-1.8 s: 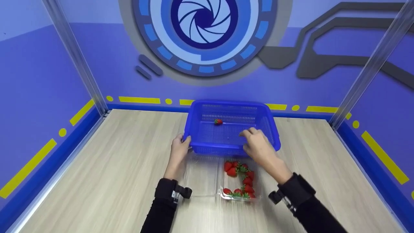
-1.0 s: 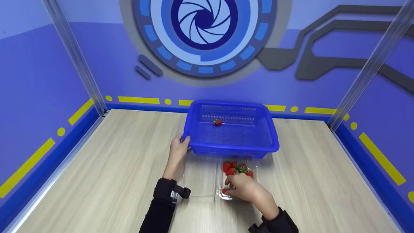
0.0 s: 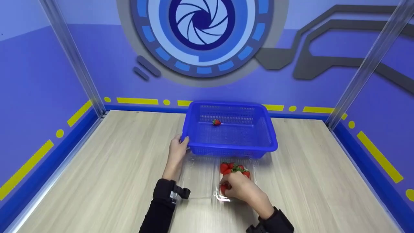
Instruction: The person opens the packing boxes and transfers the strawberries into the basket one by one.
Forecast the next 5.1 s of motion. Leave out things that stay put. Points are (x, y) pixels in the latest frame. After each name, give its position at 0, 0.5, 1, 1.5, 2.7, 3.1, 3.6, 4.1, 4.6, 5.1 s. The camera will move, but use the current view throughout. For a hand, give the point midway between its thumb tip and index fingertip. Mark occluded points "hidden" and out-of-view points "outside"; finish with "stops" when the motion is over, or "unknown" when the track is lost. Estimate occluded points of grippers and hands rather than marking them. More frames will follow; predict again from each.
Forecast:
red strawberry: (224, 188) (223, 186) (223, 183) (226, 180) (246, 169) (244, 168) (242, 138) (247, 134) (248, 133) (226, 140)
right hand: (227, 191) (227, 192) (228, 189) (229, 184) (245, 172) (244, 171) (242, 143) (248, 138) stops

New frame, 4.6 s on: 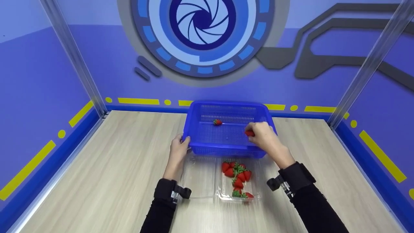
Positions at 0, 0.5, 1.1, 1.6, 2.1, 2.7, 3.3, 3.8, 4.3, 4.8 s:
red strawberry: (250, 133) (226, 141) stops
red strawberry: (237, 184) (237, 184) (237, 184) (230, 183) (230, 183) (230, 184) (231, 182) (244, 169) (253, 171) (253, 169)
right hand: (250, 136) (251, 139) (238, 183) (231, 187) (232, 188) (231, 190) (230, 187) (241, 171) (248, 173) (248, 170)

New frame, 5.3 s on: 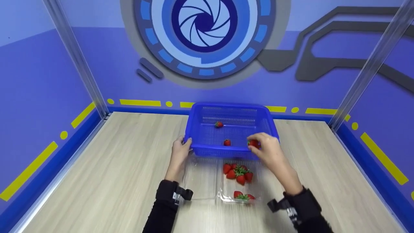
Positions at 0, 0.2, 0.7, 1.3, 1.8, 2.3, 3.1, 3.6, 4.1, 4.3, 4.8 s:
red strawberry: (253, 142) (257, 132) (256, 131) (255, 130) (225, 143) stops
right hand: (251, 145) (254, 134) (254, 134) (253, 132) (255, 135) (235, 171) (236, 182) (239, 186) stops

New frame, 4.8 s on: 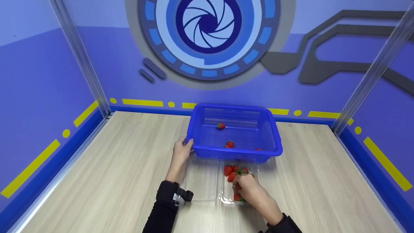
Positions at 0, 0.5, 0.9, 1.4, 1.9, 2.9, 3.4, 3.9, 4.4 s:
red strawberry: (237, 186) (243, 177) (250, 171) (258, 170) (258, 169) (258, 139) (250, 148) stops
right hand: (240, 189) (242, 182) (247, 175) (254, 174) (255, 172) (256, 141) (258, 142) (247, 156) (234, 186)

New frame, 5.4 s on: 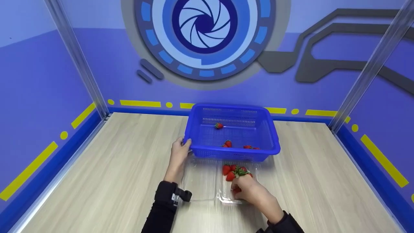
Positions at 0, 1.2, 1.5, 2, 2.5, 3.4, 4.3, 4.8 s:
red strawberry: (237, 190) (235, 189) (238, 182) (245, 170) (248, 169) (250, 153) (250, 143) (251, 144)
right hand: (238, 197) (237, 193) (237, 187) (244, 174) (249, 172) (249, 156) (250, 145) (251, 146)

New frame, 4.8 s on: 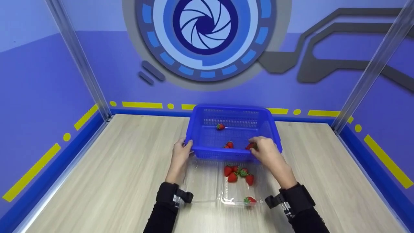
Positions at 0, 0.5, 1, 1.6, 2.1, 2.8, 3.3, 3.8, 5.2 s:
red strawberry: (252, 145) (231, 127) stops
red strawberry: (250, 201) (250, 201) (250, 201) hidden hidden hidden hidden hidden (243, 184)
right hand: (252, 147) (251, 153) (241, 185) (235, 196) (242, 194) (239, 194) unknown

